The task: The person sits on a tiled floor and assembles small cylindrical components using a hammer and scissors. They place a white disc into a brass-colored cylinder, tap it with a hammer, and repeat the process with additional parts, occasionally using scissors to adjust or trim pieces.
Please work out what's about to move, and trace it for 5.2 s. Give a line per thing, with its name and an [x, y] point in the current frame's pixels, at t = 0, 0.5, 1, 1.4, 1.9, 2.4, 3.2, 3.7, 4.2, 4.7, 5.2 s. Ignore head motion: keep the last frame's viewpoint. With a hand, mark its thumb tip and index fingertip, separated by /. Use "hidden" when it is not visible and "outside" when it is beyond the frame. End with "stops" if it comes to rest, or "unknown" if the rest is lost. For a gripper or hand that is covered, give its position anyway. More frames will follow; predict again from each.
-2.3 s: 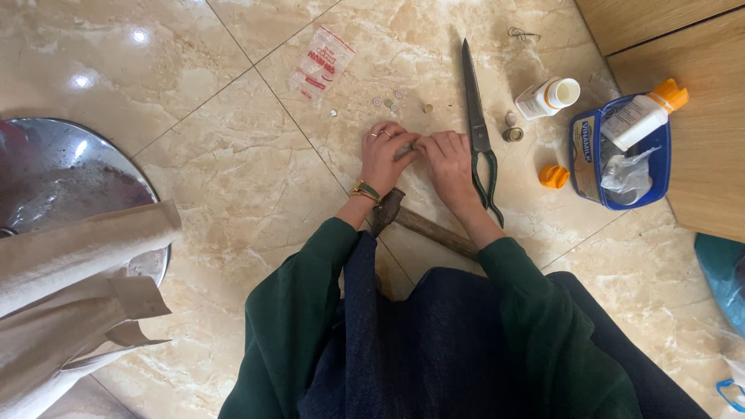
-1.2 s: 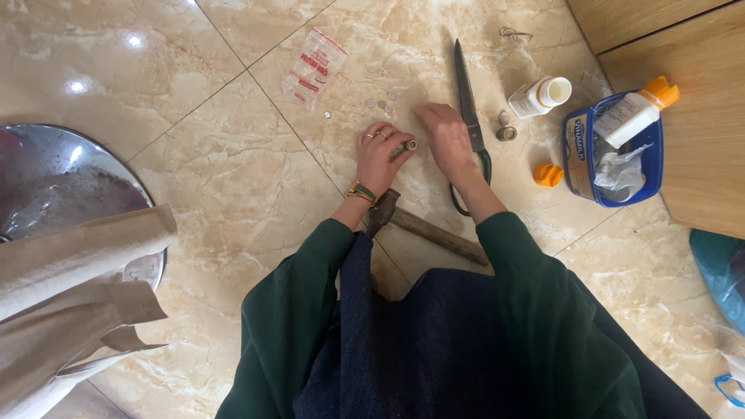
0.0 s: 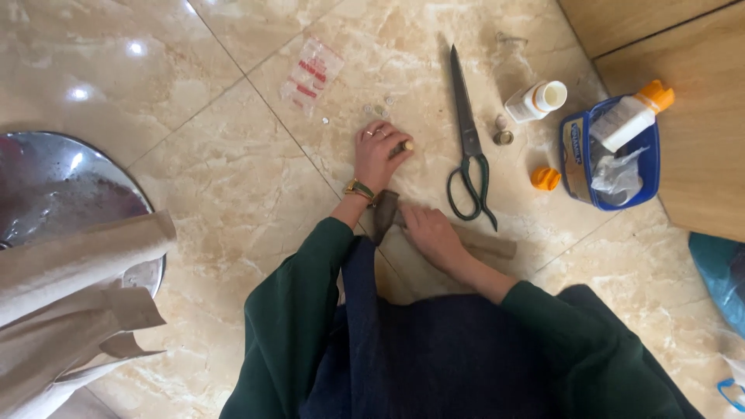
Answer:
hammer with wooden handle: [417, 223] [436, 158] [424, 153] [428, 166] [428, 217] stops
small brass cylinder mold: [399, 149] [396, 145] [395, 144] [396, 145] [395, 144] [396, 142] [424, 129] [444, 120] [428, 152] [417, 162] [430, 163]
small brass punch: [407, 145] hidden hidden hidden [404, 141] [424, 137] [428, 140] stops
left hand: [415, 152]/[411, 141] [409, 153]/[405, 139] [409, 151]/[401, 141] [408, 152]/[408, 137] [408, 151]/[405, 134] [408, 143]/[405, 134] [389, 137]/[395, 139] [368, 130]/[370, 123] [385, 144]/[385, 137] [411, 159]/[411, 156] [422, 166]/[426, 153]
right hand: [406, 225]/[403, 206] [425, 166]/[437, 156] [414, 154]/[429, 150] [422, 173]/[435, 167] [410, 166]/[425, 148] [425, 139]/[429, 136] [413, 132]/[413, 126] [448, 122]/[450, 115] [423, 160]/[427, 143] [415, 168]/[417, 152] [418, 167]/[424, 154]

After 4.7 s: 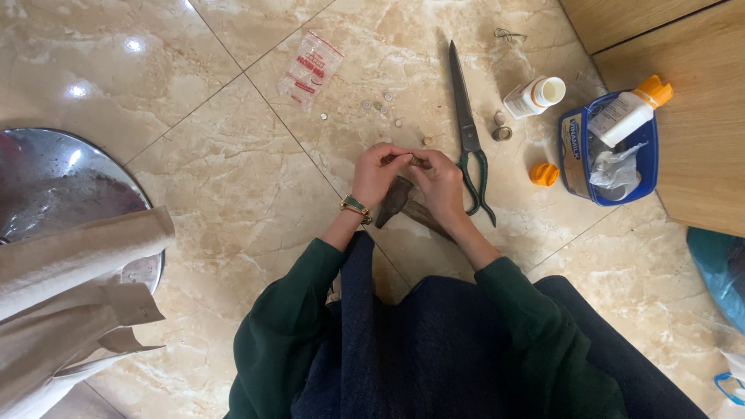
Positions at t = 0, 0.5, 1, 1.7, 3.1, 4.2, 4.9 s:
small brass cylinder mold: [413, 161] [427, 161] [399, 149] [395, 153] [551, 106] hidden hidden
wide brass ring mold: [502, 133] [502, 133] [502, 133] [502, 133] [502, 133] hidden [396, 147]
left hand: [407, 158]/[407, 154] [419, 165]/[422, 152] [404, 155]/[401, 143] [402, 162]/[399, 145] [342, 143]/[336, 132] [396, 147]/[409, 144] [396, 145]/[400, 138]
right hand: [411, 167]/[413, 151] [415, 165]/[421, 152] [408, 159]/[407, 144] [404, 157]/[402, 141] [536, 110]/[554, 94] [489, 131]/[503, 111] [427, 147]/[430, 134]

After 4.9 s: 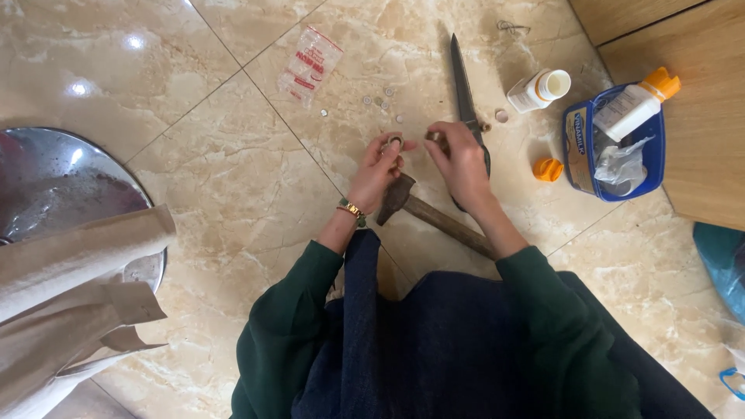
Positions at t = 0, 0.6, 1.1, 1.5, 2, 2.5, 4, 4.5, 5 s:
wide brass ring mold: [395, 143] [392, 148] [394, 148] [395, 151] [396, 147] [396, 147] [400, 147] [411, 146] [401, 143]
dark brass round die: [436, 136] [408, 155] [407, 152] hidden hidden hidden hidden hidden [433, 158]
left hand: [396, 141]/[400, 134] [385, 136]/[392, 144] [385, 136]/[397, 146] [386, 137]/[398, 152] [383, 138]/[402, 144] [384, 133]/[405, 141] [390, 136]/[400, 151] [416, 150]/[416, 148] [398, 139]/[403, 141]
right hand: [427, 143]/[430, 130] [399, 159]/[401, 146] [401, 157]/[402, 143] [401, 160]/[396, 149] [403, 165]/[390, 149] [408, 164]/[394, 144] [412, 157]/[404, 135] [417, 149]/[416, 133] [485, 124]/[482, 101]

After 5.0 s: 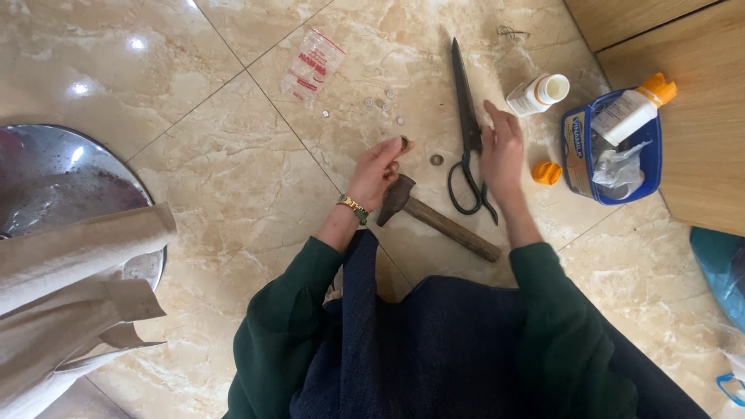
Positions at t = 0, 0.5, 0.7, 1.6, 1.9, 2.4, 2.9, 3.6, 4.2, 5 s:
wide brass ring mold: [404, 143] [397, 144] [396, 144] [396, 146] [396, 146] [402, 149] [412, 153] [419, 158] [409, 151] [414, 153]
dark brass round die: [436, 159] [436, 159] [436, 159] [436, 163] [433, 156] [427, 144] [425, 157] hidden hidden hidden
left hand: [400, 139]/[405, 142] [390, 137]/[392, 145] [390, 137]/[391, 143] [390, 137]/[389, 143] [390, 137]/[388, 145] [398, 136]/[401, 134] [406, 144]/[410, 138] [412, 151]/[415, 148] [402, 147]/[403, 139] [409, 147]/[413, 138]
right hand: [487, 126]/[485, 102] [484, 137]/[486, 125] [484, 130]/[494, 129] [431, 165]/[435, 160] [432, 166]/[432, 158] [439, 140]/[422, 132] [407, 158]/[414, 142] [404, 164]/[416, 148] [443, 141]/[440, 134] [411, 159]/[427, 159]

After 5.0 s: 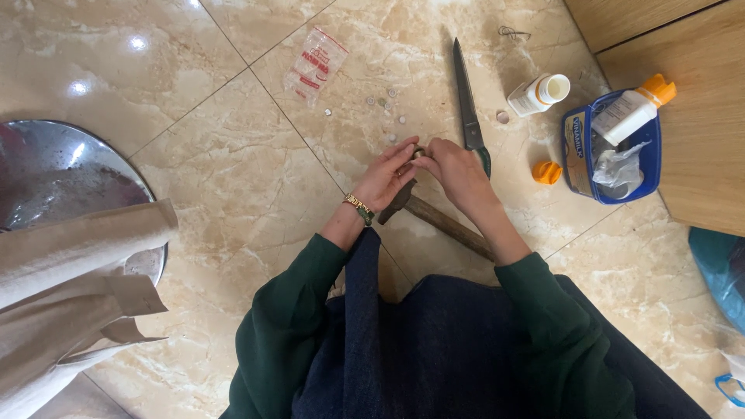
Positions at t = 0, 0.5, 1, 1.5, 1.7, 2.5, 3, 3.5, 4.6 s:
open white plastic bottle: [538, 95] [538, 95] [538, 95] [538, 95] [538, 95] [538, 95] [538, 93] [457, 137] [533, 97]
wide brass ring mold: [418, 152] [421, 158] [421, 157] [422, 151] [423, 152] [433, 151] hidden hidden hidden
shiny ridged brass rod: hidden hidden hidden hidden hidden [407, 167] [397, 158] [390, 142] hidden
left hand: [413, 147]/[417, 138] [415, 149]/[422, 141] [413, 148]/[422, 143] [413, 144]/[421, 140] [412, 148]/[418, 144] [409, 144]/[420, 155] [394, 144]/[407, 139] [405, 132]/[404, 128] [331, 119]/[328, 112]
right hand: [415, 159]/[430, 159] [422, 153]/[435, 146] [422, 153]/[434, 146] [434, 148]/[446, 143] [421, 156]/[424, 139] [423, 158]/[434, 139] [551, 91]/[553, 85] [443, 147]/[473, 127] [527, 100]/[562, 80]

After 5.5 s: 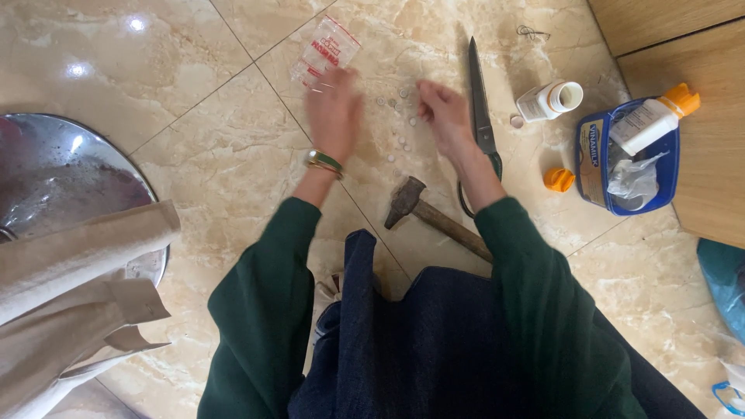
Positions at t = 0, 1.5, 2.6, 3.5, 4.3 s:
small clear plastic bag with red print: [327, 54] [330, 114] [352, 96] [358, 98] [359, 101]
left hand: [359, 99]/[354, 69] [344, 108]/[338, 91] [386, 111]/[356, 79] [392, 112]/[360, 84] [393, 116]/[362, 87]
right hand: [424, 85]/[416, 84] [420, 79]/[418, 70] [402, 37]/[406, 35] [404, 80]/[409, 77] [414, 77]/[414, 79]

